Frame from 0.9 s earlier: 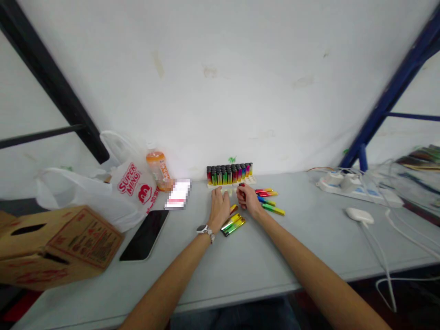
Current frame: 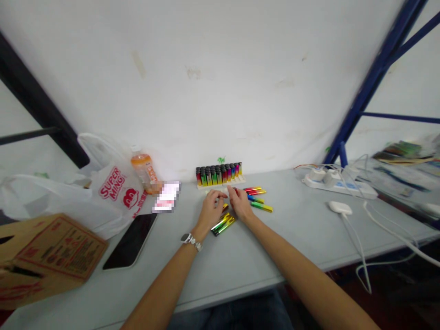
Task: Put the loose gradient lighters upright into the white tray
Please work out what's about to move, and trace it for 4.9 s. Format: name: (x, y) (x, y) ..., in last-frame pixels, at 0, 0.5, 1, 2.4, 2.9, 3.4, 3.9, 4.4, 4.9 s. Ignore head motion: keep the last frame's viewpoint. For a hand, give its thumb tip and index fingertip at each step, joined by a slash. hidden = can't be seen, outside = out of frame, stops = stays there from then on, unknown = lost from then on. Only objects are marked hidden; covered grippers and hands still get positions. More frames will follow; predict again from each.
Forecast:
red-gold gradient lighter: hidden hidden (241, 180) (242, 170) stops
blue-gold gradient lighter: (255, 199) (255, 199) (255, 199) (255, 199) (251, 197) (229, 186) (233, 196) stops
right hand: (228, 186)/(232, 199) (229, 187)/(231, 195) (239, 176)/(240, 175) (243, 173)/(242, 163) (248, 199)/(249, 196) (223, 187)/(223, 187) (235, 187)/(233, 201) stops

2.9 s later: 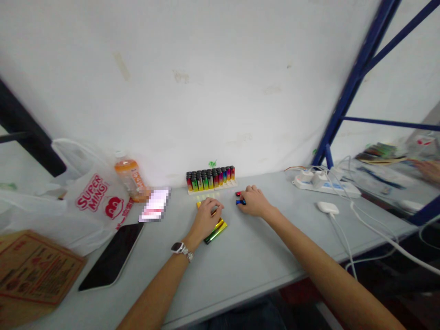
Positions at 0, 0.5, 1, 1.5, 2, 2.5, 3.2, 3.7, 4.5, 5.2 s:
blue-gold gradient lighter: (243, 202) (220, 191) (224, 202) (224, 203) (224, 202) (220, 199) (230, 175) stops
left hand: (221, 207)/(223, 210) (214, 202)/(218, 204) (216, 203)/(218, 204) (216, 204)/(219, 206) (217, 204)/(220, 206) (215, 204)/(219, 205) (216, 205)/(220, 206) (217, 205)/(220, 207) (218, 206)/(221, 208) (222, 208)/(216, 203)
right hand: (239, 203)/(241, 201) (213, 193)/(214, 192) (226, 192)/(224, 207) (225, 191)/(223, 209) (226, 193)/(223, 207) (218, 192)/(220, 197) (230, 175)/(228, 173) (228, 172)/(225, 170) (228, 172)/(224, 171) (236, 193)/(238, 185)

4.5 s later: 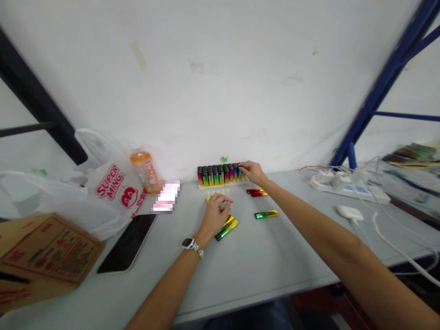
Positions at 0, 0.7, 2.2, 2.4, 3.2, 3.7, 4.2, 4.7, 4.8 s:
red-gold gradient lighter: hidden (226, 209) (228, 197) stops
silver-gold gradient lighter: (226, 223) (230, 222) (229, 203) hidden hidden hidden hidden hidden hidden
green-gold gradient lighter: (227, 230) (229, 229) (230, 210) stops
green-gold gradient lighter: (266, 214) (266, 214) hidden (243, 192) (248, 195) (247, 195) (242, 195) (240, 174) (236, 175)
left hand: (228, 202)/(232, 204) (233, 204)/(226, 199) (225, 192)/(227, 195) (226, 195)/(228, 198) (227, 197)/(230, 200) stops
right hand: (240, 168)/(236, 166) (248, 190)/(250, 182) (233, 183)/(232, 193) (231, 187)/(234, 200) (249, 183)/(245, 199) (246, 185)/(244, 198) (240, 182)/(236, 188) (240, 172)/(238, 166) (239, 172)/(236, 168)

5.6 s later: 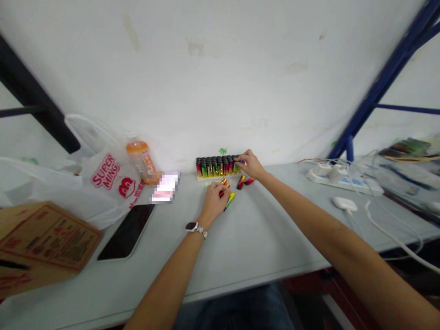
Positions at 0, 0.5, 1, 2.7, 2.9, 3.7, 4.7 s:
red-gold gradient lighter: (241, 182) (242, 183) (233, 182) (226, 190) (230, 186) (242, 165) (236, 166)
left hand: (228, 190)/(230, 192) (228, 189)/(230, 192) (224, 181)/(226, 180) unknown
right hand: (237, 163)/(234, 160) (247, 187)/(239, 183) (228, 185)/(224, 182) (228, 188)/(229, 184) (234, 181)/(236, 179) (242, 163)/(241, 162) (235, 183)/(231, 178)

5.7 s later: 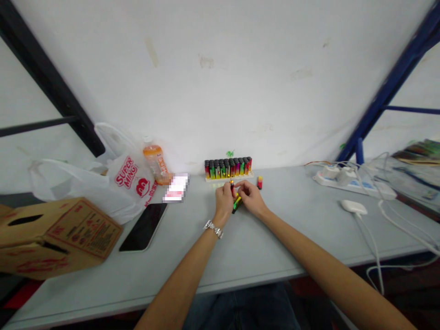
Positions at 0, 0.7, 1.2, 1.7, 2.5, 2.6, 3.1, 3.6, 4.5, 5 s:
red-gold gradient lighter: (232, 188) (233, 187) (242, 181) (239, 170) stops
green-gold gradient lighter: (236, 204) (236, 204) (236, 204) (237, 201) (238, 200) (238, 197) (228, 181) (230, 184) (232, 187) (237, 190)
left hand: (229, 182)/(233, 196) (228, 178)/(234, 195) (235, 181)/(237, 186) (243, 205)/(235, 201) (240, 203)/(236, 202) (240, 200)/(236, 199) (234, 181)/(232, 185) (234, 179)/(234, 199) (229, 180)/(232, 197) (231, 181)/(238, 197)
right hand: (240, 193)/(235, 188) (237, 192)/(235, 188) (244, 177)/(246, 174) (239, 168)/(239, 169) (239, 169)/(237, 165) (241, 170)/(238, 164) (234, 191)/(234, 195) (237, 188)/(238, 195) (237, 189)/(238, 197) (235, 187)/(237, 183)

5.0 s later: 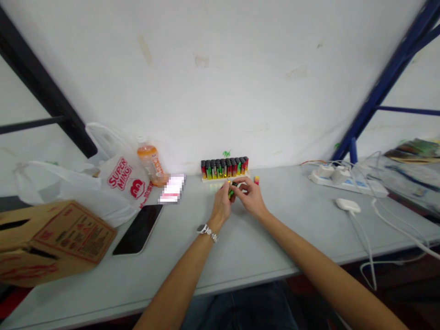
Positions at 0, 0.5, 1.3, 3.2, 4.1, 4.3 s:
silver-gold gradient lighter: hidden (228, 194) (227, 192) (227, 188) (245, 175) (247, 167)
green-gold gradient lighter: (232, 191) (240, 169) stops
left hand: (227, 181)/(234, 197) (229, 195)/(228, 193) (226, 194)/(229, 191) unknown
right hand: (231, 188)/(233, 184) (243, 169)/(242, 168) (241, 170)/(238, 162) (225, 192)/(231, 202) (246, 173)/(249, 169) (247, 168)/(246, 167)

